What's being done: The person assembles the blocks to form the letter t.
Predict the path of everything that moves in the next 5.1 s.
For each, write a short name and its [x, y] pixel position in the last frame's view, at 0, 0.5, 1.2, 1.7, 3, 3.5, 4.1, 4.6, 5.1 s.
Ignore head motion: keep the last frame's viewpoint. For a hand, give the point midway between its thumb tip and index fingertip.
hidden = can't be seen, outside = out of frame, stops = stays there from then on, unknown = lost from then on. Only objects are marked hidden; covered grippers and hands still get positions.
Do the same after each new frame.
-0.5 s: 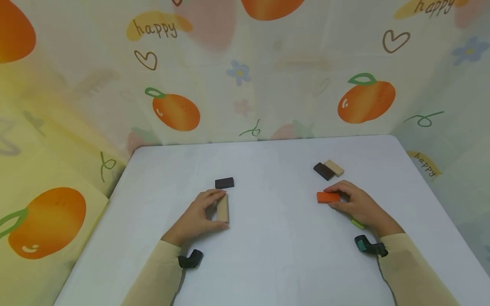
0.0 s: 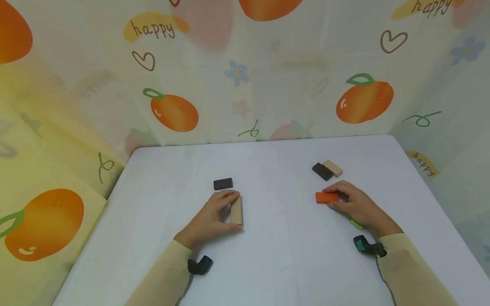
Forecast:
long light wooden block: [237, 211] [255, 213] [272, 214] stops
orange block: [327, 197] [328, 198] [328, 198] [327, 197] [318, 194] [302, 194] [288, 193] [283, 194] [282, 194]
left hand: [237, 210] [255, 212] [272, 214] [272, 217] [269, 221] stops
right hand: [320, 198] [320, 198] [320, 198] [320, 198] [311, 196] [295, 195] [281, 192] [276, 194] [275, 195]

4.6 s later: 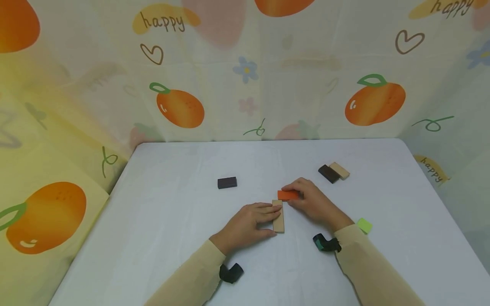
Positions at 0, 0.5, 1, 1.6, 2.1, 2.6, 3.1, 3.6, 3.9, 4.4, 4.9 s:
dark purple block: [227, 183] [227, 183] [227, 183] [227, 183] [227, 183] [227, 183] [227, 182] [230, 185] [233, 187] [239, 190] [245, 192]
left hand: [274, 222] [274, 222] [274, 222] [267, 208] [247, 185] [217, 172] [223, 181] [223, 185] [226, 187] [233, 190] [239, 192]

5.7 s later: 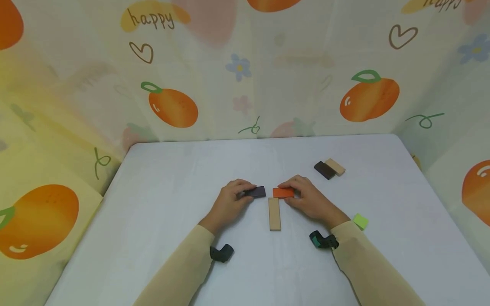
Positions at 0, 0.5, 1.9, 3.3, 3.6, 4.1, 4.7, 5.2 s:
dark purple block: [256, 192] [261, 194] stops
dark brown block: [325, 170] [325, 170] [325, 170] [332, 176] [325, 189] [321, 181] [315, 179] [303, 178]
left hand: [250, 192] [255, 193] [267, 204] unknown
right hand: [277, 193] [276, 193] [279, 191] [322, 172] [316, 172] [313, 182] [308, 180] [297, 178]

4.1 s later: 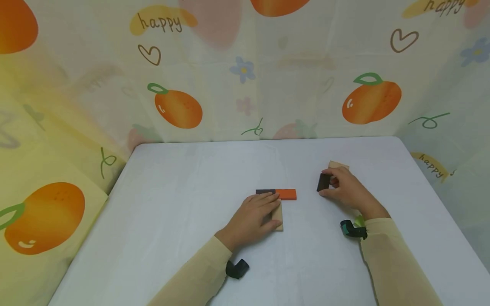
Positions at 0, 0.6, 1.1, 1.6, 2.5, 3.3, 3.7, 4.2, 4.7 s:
dark brown block: [324, 182] [318, 180] [306, 179] [290, 176] [276, 178] stops
right hand: [315, 183] [311, 181] [300, 178] [285, 175] [273, 174] [271, 176] [270, 177] [271, 175] [279, 169]

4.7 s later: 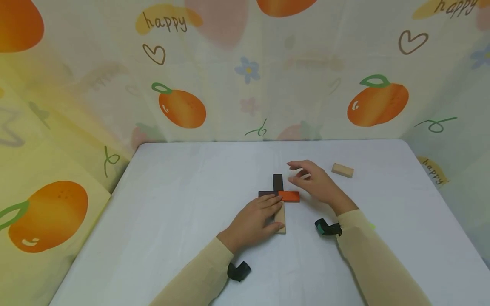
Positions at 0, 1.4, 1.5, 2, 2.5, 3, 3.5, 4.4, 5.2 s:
lime green square block: [372, 227] [372, 227] [372, 227] [372, 227] [372, 227] [372, 227] [367, 226] [354, 225] [327, 228]
right hand: [283, 171] [333, 177] [337, 179] [351, 195] [350, 211] [356, 220] [358, 222] [347, 222] [320, 226]

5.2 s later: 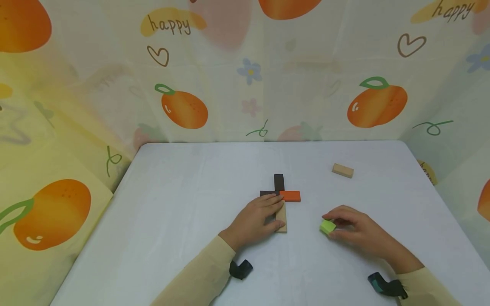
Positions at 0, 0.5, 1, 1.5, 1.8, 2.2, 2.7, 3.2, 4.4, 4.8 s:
lime green square block: [328, 227] [312, 232] [299, 239] [297, 241] [295, 240] [291, 240] [288, 239] stops
right hand: [321, 226] [305, 231] [290, 237] [291, 239] [292, 238] [289, 238] [288, 238] [286, 240] [284, 241] [287, 230]

